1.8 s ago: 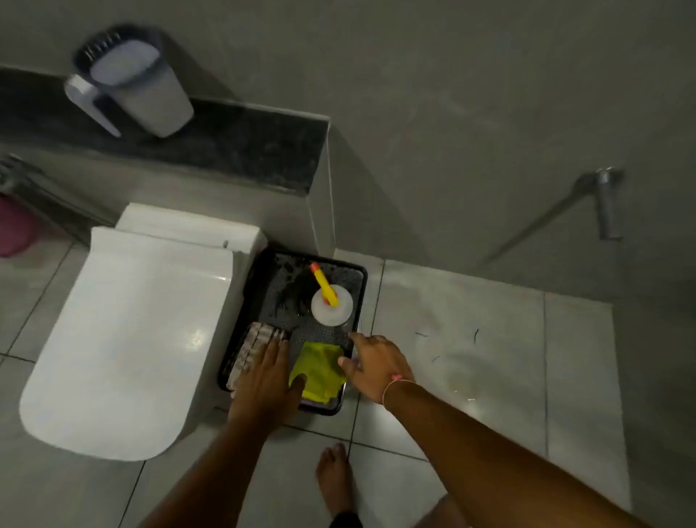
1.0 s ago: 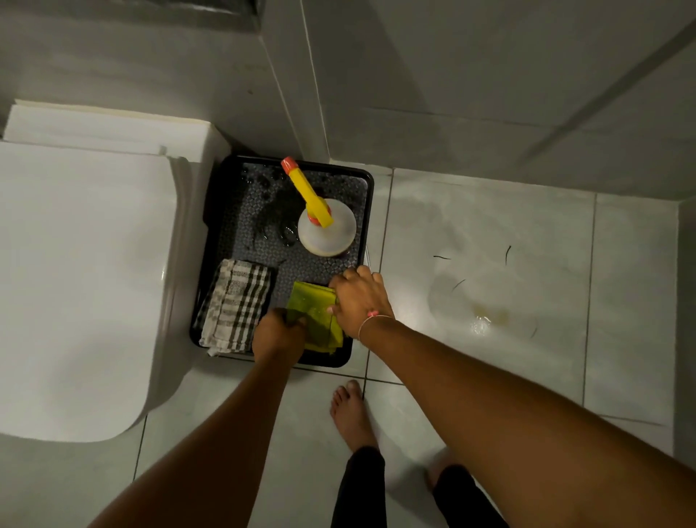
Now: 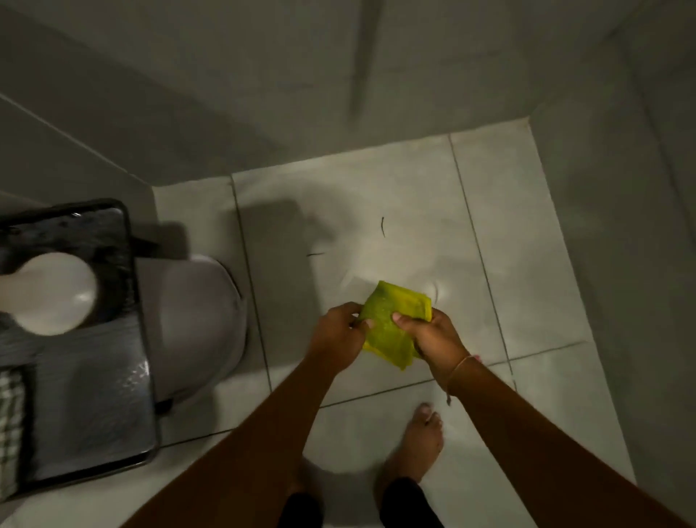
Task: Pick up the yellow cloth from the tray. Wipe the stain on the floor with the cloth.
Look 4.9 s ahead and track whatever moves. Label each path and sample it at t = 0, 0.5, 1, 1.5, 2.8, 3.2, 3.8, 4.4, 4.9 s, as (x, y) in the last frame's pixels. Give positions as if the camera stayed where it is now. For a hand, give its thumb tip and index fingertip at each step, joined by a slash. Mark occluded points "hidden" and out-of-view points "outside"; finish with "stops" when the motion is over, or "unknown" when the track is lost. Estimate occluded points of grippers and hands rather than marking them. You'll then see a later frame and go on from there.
yellow cloth: (394, 323) (398, 329) (410, 309) (443, 296) (397, 230) (407, 238) (331, 229) (323, 236) (342, 264)
left hand: (369, 322)/(366, 311) (315, 310)/(301, 285) (314, 301)/(300, 278) (313, 301)/(299, 278) (313, 301)/(300, 278) (312, 302)/(298, 279) stops
right hand: (394, 318)/(391, 306) (396, 353)/(384, 321) (409, 336)/(397, 302) (441, 321)/(434, 287) (392, 250)/(382, 221) (401, 261)/(398, 232) (331, 253)/(314, 229) (324, 262)/(303, 240) (355, 285)/(325, 273)

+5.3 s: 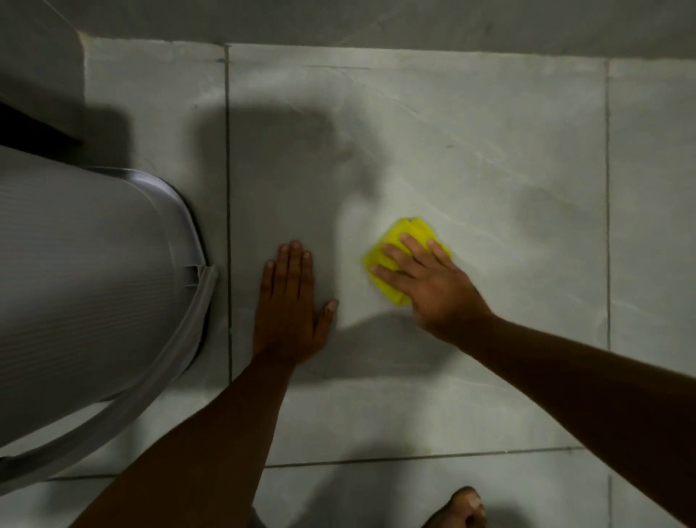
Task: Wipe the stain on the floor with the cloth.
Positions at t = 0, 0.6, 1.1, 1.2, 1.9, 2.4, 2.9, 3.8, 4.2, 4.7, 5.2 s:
yellow cloth: (407, 259) (421, 257) (414, 315) (460, 384) (526, 330) (376, 386) (407, 450) (542, 316) (563, 255) (481, 201) (466, 162)
right hand: (417, 294)/(378, 264) (404, 300)/(390, 248) (408, 360)/(389, 309) (458, 431)/(434, 372) (481, 339)/(514, 306) (383, 422)/(347, 385) (420, 491)/(379, 451) (507, 339)/(531, 298) (520, 269)/(551, 230) (476, 238)/(460, 194) (430, 185)/(446, 142)

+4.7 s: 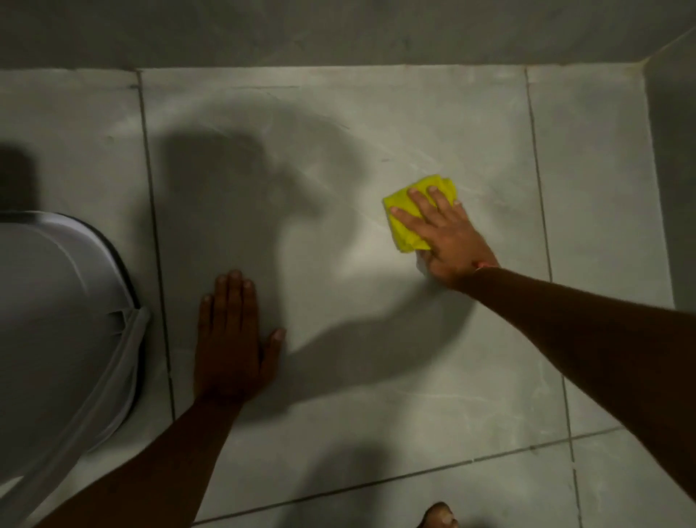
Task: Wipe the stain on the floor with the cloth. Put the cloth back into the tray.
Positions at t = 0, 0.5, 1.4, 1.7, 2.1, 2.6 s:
yellow cloth: (420, 212) (402, 175) (404, 248) (422, 370) (346, 509) hidden
left hand: (275, 325)/(243, 281) (275, 327)/(244, 283) (277, 328)/(248, 282) (269, 340)/(248, 286) (263, 473)/(293, 477) unknown
right hand: (419, 250)/(399, 207) (370, 200)/(381, 156) (376, 282)/(375, 233) (427, 413)/(395, 361) (358, 513)/(352, 439) unknown

